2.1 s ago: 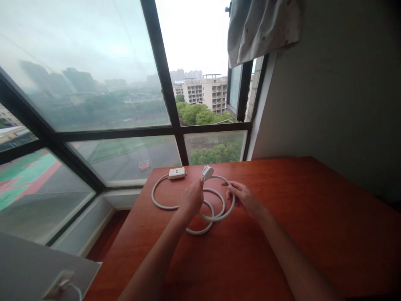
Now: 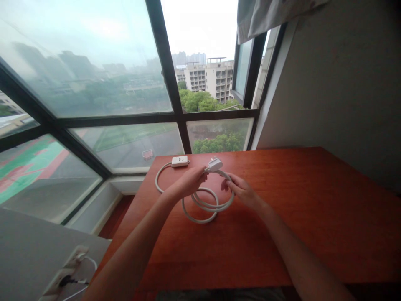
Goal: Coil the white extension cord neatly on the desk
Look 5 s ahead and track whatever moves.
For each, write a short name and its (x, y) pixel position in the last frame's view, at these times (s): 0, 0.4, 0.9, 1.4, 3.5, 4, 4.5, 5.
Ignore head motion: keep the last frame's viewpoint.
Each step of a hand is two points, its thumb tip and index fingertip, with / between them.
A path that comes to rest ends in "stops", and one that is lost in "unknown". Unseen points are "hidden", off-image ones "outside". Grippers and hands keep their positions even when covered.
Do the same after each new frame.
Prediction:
white extension cord: (202, 191) (201, 193) (200, 196) (200, 198) (194, 194) (194, 200) (184, 182) (203, 188)
left hand: (206, 176)/(207, 180) (206, 178)/(207, 181) (207, 186)/(207, 190) (203, 186)/(204, 187) unknown
right hand: (226, 181)/(219, 180) (222, 183)/(217, 180) (221, 182)/(220, 165) (216, 190)/(212, 190) (213, 213)/(211, 195) (221, 181)/(213, 165) (229, 157)/(232, 162) (231, 167)/(226, 166)

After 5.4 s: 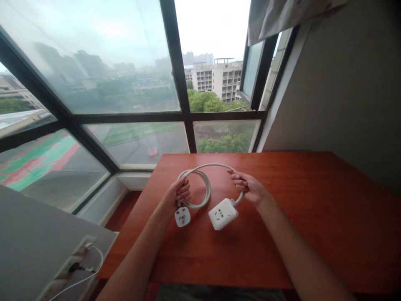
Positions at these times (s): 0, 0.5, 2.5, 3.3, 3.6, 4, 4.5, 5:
white extension cord: (206, 191) (203, 190) (209, 196) (222, 193) stops
right hand: (233, 174)/(231, 170) (231, 171)/(233, 168) (223, 185)/(221, 182) (238, 184)/(239, 184) (240, 185)/(239, 184) (237, 185)/(237, 181) (241, 181)/(242, 185) (241, 180)/(241, 179)

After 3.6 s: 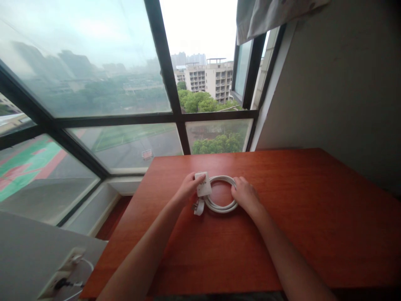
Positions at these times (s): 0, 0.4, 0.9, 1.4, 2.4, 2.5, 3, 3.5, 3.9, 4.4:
white extension cord: (216, 195) (216, 194) (218, 194) (218, 193) (218, 194) (218, 194) (246, 182) (255, 179) stops
left hand: (207, 176)/(204, 180) (206, 175)/(201, 179) (205, 188)/(199, 191) (205, 187)/(200, 190) (203, 184)/(199, 190) (204, 185)/(200, 191) (235, 177)/(231, 178) (244, 173)/(238, 177) (242, 177)/(239, 180) (241, 178)/(238, 185)
right hand: (234, 186)/(233, 185) (232, 186)/(232, 182) (235, 182)/(237, 186) (235, 181)/(236, 180) (236, 191)/(237, 189) (236, 191)/(237, 189) (260, 181)/(261, 180) (270, 174)/(274, 171) (272, 180)/(273, 178) (275, 177)/(273, 180)

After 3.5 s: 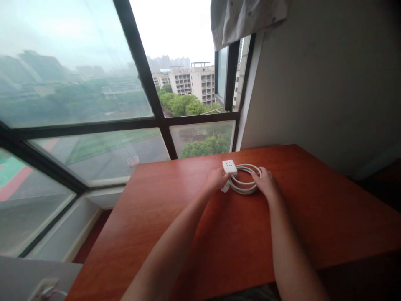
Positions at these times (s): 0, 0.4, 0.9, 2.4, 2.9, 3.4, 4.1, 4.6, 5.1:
white extension cord: (241, 178) (241, 179) (241, 179) (240, 177) (241, 179) (253, 179) (241, 177) (240, 175) (239, 174)
left hand: (230, 174)/(225, 178) (228, 178)/(226, 181) (228, 179)/(225, 186) (254, 191)/(253, 189) (257, 196)/(256, 194) (250, 174)/(249, 176) (227, 163)/(227, 169) (242, 196)/(242, 189) (233, 191)/(234, 183)
right hand: (255, 172)/(258, 169) (257, 178)/(257, 176) (259, 175)/(257, 178) (257, 176)/(256, 182) (261, 169)/(259, 176) (275, 166)/(263, 169) (255, 171)/(255, 169) (251, 171)/(254, 165) (249, 173)/(253, 164)

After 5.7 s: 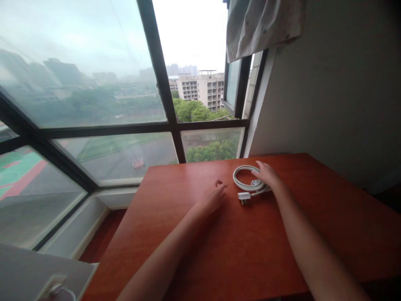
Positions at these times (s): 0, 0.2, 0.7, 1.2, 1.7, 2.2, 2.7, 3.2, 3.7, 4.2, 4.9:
left hand: (225, 194)/(229, 187) (240, 191)/(247, 185) (247, 189)/(249, 190) (254, 206)/(256, 198) (245, 197)/(244, 194) (247, 200)/(250, 197) (245, 198)/(248, 196) (248, 200)/(250, 195) (243, 191)/(243, 191) (243, 195)/(241, 192) (242, 184)/(238, 180)
right hand: (253, 172)/(254, 165) (251, 174)/(254, 173) (253, 171)/(255, 173) (263, 173)/(264, 167) (265, 175)/(269, 168) (264, 179)/(261, 174) (263, 188)/(253, 183) (258, 189)/(251, 184) (261, 187)/(254, 182) (260, 184)/(255, 182) (261, 181)/(259, 175)

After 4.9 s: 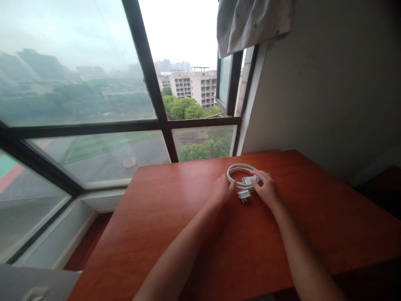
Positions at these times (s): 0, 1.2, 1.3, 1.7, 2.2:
left hand: (235, 182)/(230, 178) (215, 191)/(217, 183) (213, 195)/(215, 187) (239, 213)/(241, 205) (243, 201)/(242, 199)
right hand: (253, 179)/(251, 173) (244, 178)/(242, 176) (244, 179)/(242, 177) (248, 183)/(246, 182) (251, 179)/(248, 175)

